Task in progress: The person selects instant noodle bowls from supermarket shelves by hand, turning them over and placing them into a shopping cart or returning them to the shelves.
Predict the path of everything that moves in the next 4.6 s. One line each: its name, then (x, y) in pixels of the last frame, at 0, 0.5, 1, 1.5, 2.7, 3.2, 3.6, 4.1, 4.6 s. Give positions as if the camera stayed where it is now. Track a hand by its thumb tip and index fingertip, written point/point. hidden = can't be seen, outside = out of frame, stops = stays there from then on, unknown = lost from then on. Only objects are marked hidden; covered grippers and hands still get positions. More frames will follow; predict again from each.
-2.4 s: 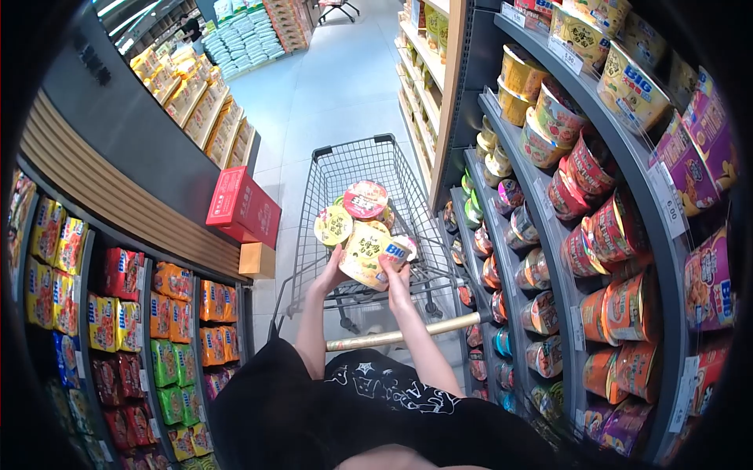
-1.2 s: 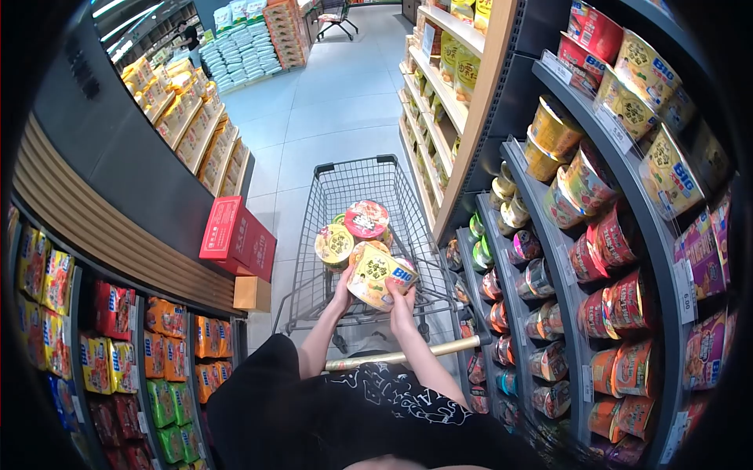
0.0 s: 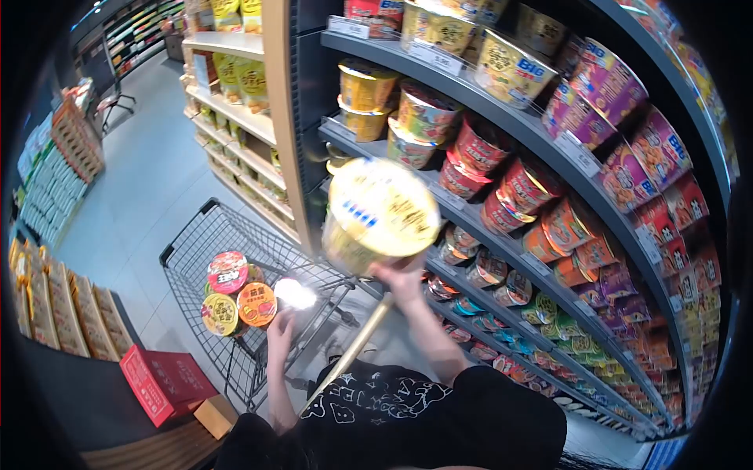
pale yellow BIG noodle bowl: (378, 216) (551, 41) (538, 27) stops
red BIG noodle bowl: outside outside outside outside outside outside (287, 114) (284, 281) (286, 282)
left hand: (293, 320)/(291, 310) (296, 318)/(293, 308) (297, 319)/(294, 309) (297, 317)/(295, 307) (300, 322)/(297, 310) (300, 322)/(296, 310) (300, 312)/(293, 298) (258, 298)/(267, 286) (269, 295)/(256, 287)
right hand: (373, 264)/(405, 223) (539, 48)/(596, 50) (525, 20)/(578, 41) (523, 25)/(585, 46) outside outside (331, 62)/(330, 65) (289, 249)/(282, 243) (302, 244)/(288, 256)

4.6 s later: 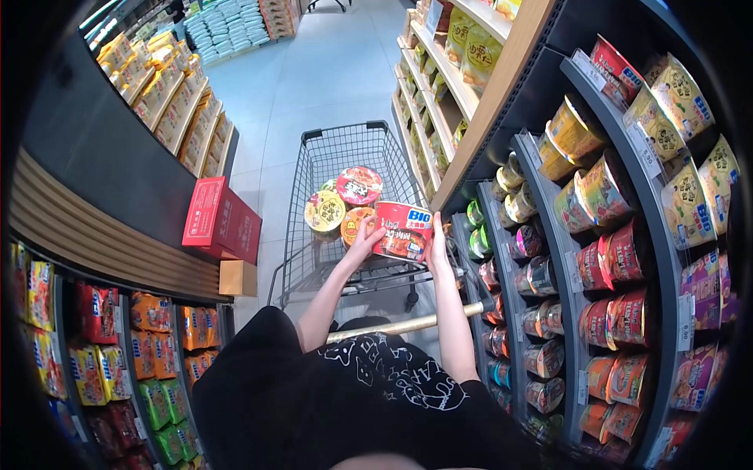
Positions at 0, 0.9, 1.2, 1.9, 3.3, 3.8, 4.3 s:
red BIG noodle bowl: (402, 231) (402, 224) (405, 224) (407, 220) (378, 221) (303, 190) (315, 197)
left hand: (384, 229)/(376, 215) (388, 248)/(373, 209) (389, 244)/(376, 214) (394, 242)/(377, 211) (355, 220)/(368, 220) (295, 197)/(291, 194) (304, 200)/(301, 200)
right hand: (442, 214)/(422, 214) (434, 226)/(431, 211) (430, 226)/(433, 213) (431, 222)/(438, 214) (378, 258)/(409, 212) (394, 247)/(410, 230) (397, 249)/(410, 233)

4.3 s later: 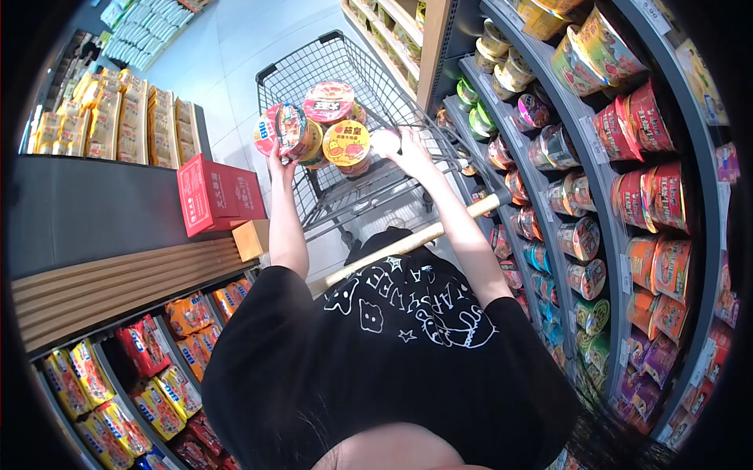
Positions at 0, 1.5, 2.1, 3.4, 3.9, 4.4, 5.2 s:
red BIG noodle bowl: (285, 132) (301, 138) stops
bright yellow BIG tomato beef noodle bowl: outside outside outside outside (388, 136) (393, 122) (394, 127)
left hand: (275, 139)/(274, 140) (371, 204)/(361, 189) (376, 208)/(367, 196) (398, 187)/(389, 171) (351, 133)/(390, 127) (356, 137)/(356, 116) (375, 143)/(352, 110)
right hand: (386, 153)/(395, 131) (396, 194)/(406, 180) (398, 198)/(406, 183) outside (433, 136)/(429, 102) (433, 130)/(414, 118) (427, 136)/(426, 115)

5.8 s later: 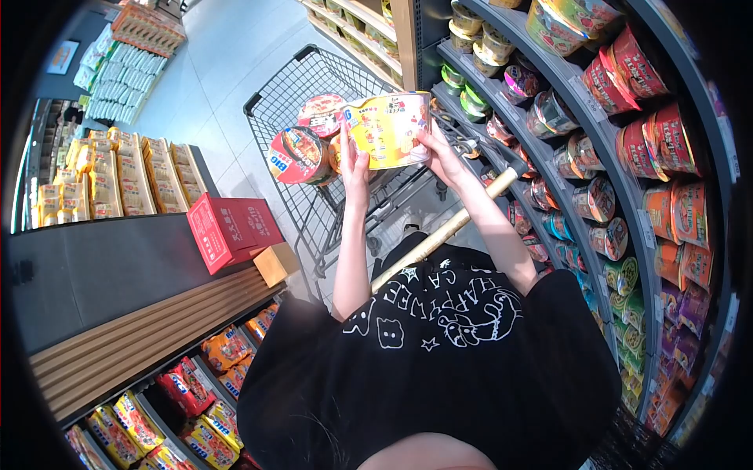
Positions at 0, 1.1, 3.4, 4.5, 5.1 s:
bright yellow BIG tomato beef noodle bowl: (387, 130) (446, 127) (414, 106) (363, 141) (362, 142)
left hand: (366, 151)/(343, 124) (366, 148)/(373, 135) (364, 146)/(366, 132) (335, 160)/(340, 140) (328, 159)/(340, 143)
right hand: (420, 132)/(415, 111) (459, 126)/(429, 116) (464, 110)/(426, 105) (428, 129)/(409, 117) (431, 126)/(411, 123)

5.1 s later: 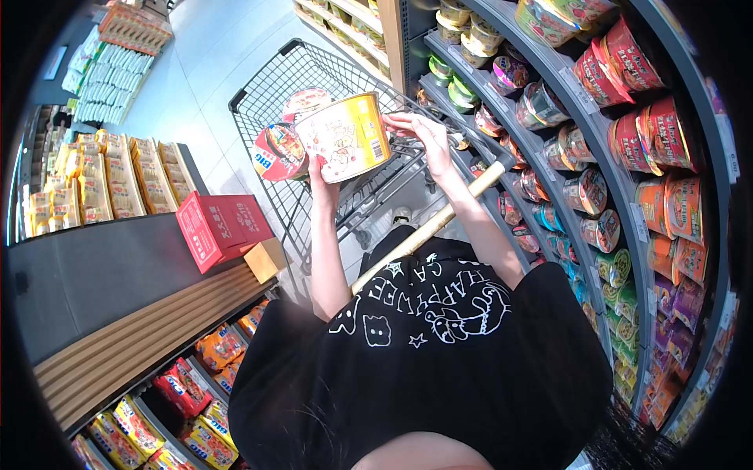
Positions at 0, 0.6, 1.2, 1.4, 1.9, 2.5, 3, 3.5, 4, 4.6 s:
bright yellow BIG tomato beef noodle bowl: (345, 137) (346, 138) (346, 139) (348, 142) (370, 129) (348, 118) (376, 124) stops
left hand: (310, 156)/(323, 139) (311, 157)/(325, 138) (314, 156)/(325, 137) (329, 156)/(320, 134) (384, 170)/(338, 125) (401, 183)/(385, 163) (400, 184)/(385, 164) (402, 190)/(391, 169) (403, 186)/(392, 168) unknown
right hand: (415, 120)/(394, 117) (418, 119)/(396, 115) (417, 118)/(396, 115) (416, 118)/(396, 116) (403, 125)/(397, 120) (361, 110)/(375, 92) (398, 107)/(405, 111) (404, 116)/(411, 120) (397, 122)/(403, 124) (392, 132)/(398, 131)

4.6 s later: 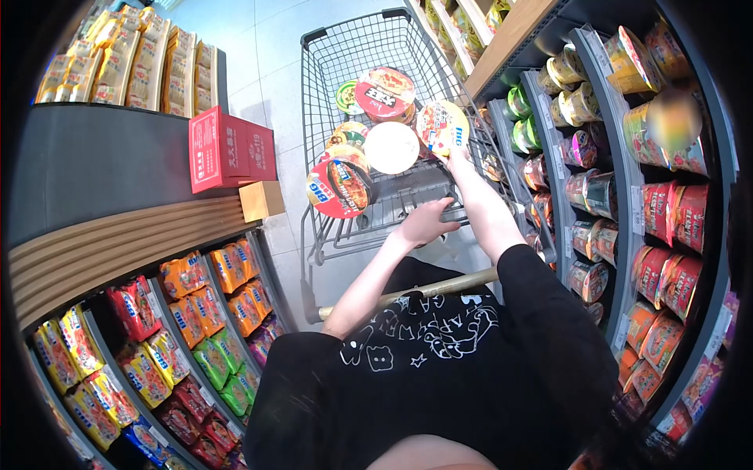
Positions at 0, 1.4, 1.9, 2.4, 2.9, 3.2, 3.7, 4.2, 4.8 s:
right hand: (451, 143)/(456, 144) (402, 191)/(404, 178) (474, 164)/(480, 143) (476, 178)/(485, 162) (673, 212)/(689, 251) (685, 199)/(699, 264) (683, 200)/(696, 259) unknown

